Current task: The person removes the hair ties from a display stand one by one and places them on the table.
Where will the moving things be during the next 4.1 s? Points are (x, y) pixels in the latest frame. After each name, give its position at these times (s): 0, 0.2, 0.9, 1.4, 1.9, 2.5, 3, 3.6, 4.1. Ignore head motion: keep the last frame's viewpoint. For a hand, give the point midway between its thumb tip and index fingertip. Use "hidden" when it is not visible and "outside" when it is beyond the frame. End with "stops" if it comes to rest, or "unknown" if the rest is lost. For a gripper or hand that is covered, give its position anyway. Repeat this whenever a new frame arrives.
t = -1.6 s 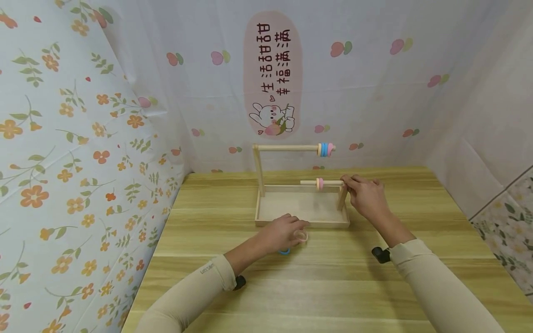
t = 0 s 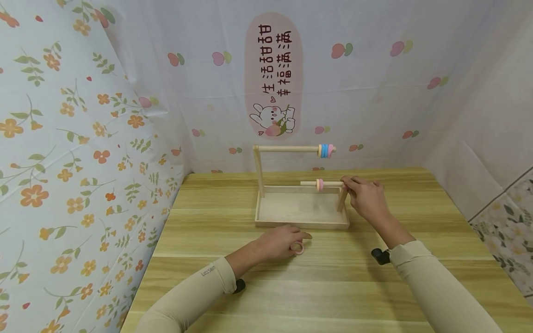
left hand: (310, 246) (310, 246) (309, 237) (302, 217) (298, 202) (298, 189) (304, 186) (312, 186) (318, 187)

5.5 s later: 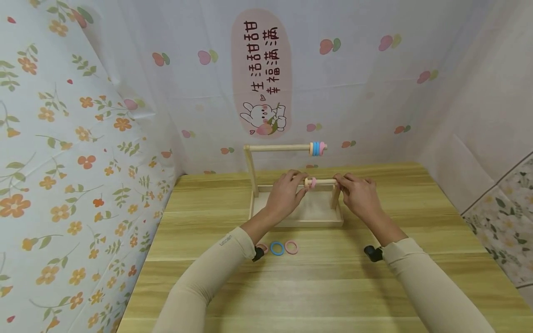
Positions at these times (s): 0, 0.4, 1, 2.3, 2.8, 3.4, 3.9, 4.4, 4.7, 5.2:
pale yellow hair tie: (306, 182) (301, 182) (296, 183) (285, 188) (285, 197) (295, 209) (304, 222) (308, 235) (309, 242) (307, 247)
left hand: (312, 183) (307, 182) (301, 182) (290, 189) (291, 197) (301, 211) (309, 224) (314, 237) (314, 243) (312, 248)

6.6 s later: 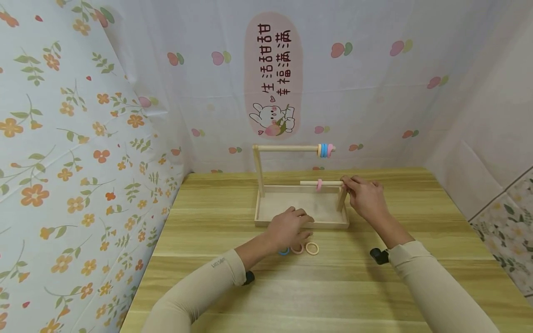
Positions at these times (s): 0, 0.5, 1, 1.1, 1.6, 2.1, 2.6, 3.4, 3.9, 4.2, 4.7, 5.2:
pink hair tie: (319, 185) (319, 185) (319, 185) (319, 185) (319, 185) (319, 185) (319, 185) (319, 185) (316, 184) (313, 183) (306, 183) (300, 183)
left hand: (316, 229) (305, 209) (300, 196) (300, 194) (305, 188) (311, 187) (317, 187) (324, 185) (321, 183) (318, 183) (312, 182) (304, 182)

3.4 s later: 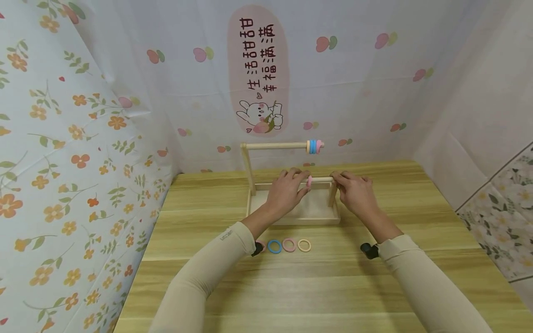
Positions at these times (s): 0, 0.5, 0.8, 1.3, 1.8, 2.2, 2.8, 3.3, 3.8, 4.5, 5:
pink hair tie: (309, 182) (306, 180) (303, 180) (296, 180) (290, 180) (286, 183) (287, 196) (296, 209) (309, 220) (318, 241) (320, 244)
left hand: (314, 182) (311, 180) (308, 180) (301, 180) (294, 180) (290, 183) (292, 196) (302, 210) (314, 221) (323, 242) (324, 244)

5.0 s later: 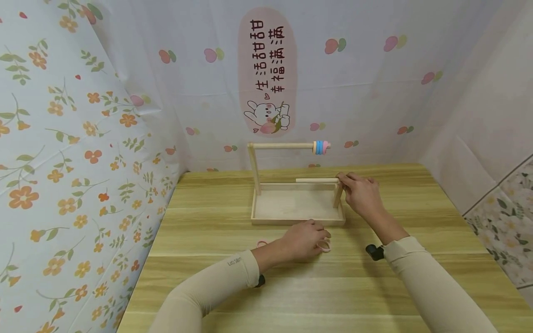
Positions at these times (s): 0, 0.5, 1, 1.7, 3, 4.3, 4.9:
left hand: (329, 245) (329, 245) (325, 237) (299, 207) (250, 152) (257, 143) (256, 142)

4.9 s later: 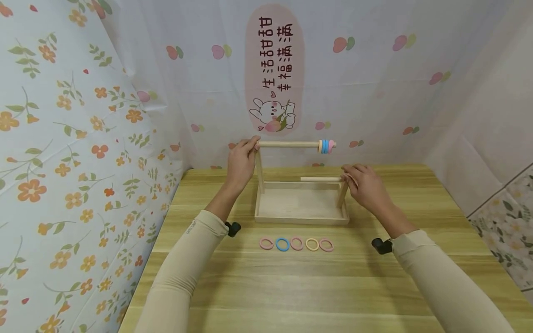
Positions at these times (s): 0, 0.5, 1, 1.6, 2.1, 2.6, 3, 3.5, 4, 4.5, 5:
pink hair tie: (331, 145) (331, 145) (331, 145) (331, 146) (336, 146) (342, 152) (344, 164) (349, 176) (350, 192) (349, 212) (343, 234)
right hand: (347, 173) (344, 160) (337, 148) (333, 147) (337, 146) (344, 155) (346, 166) (351, 178) (353, 194) (351, 215) (345, 236)

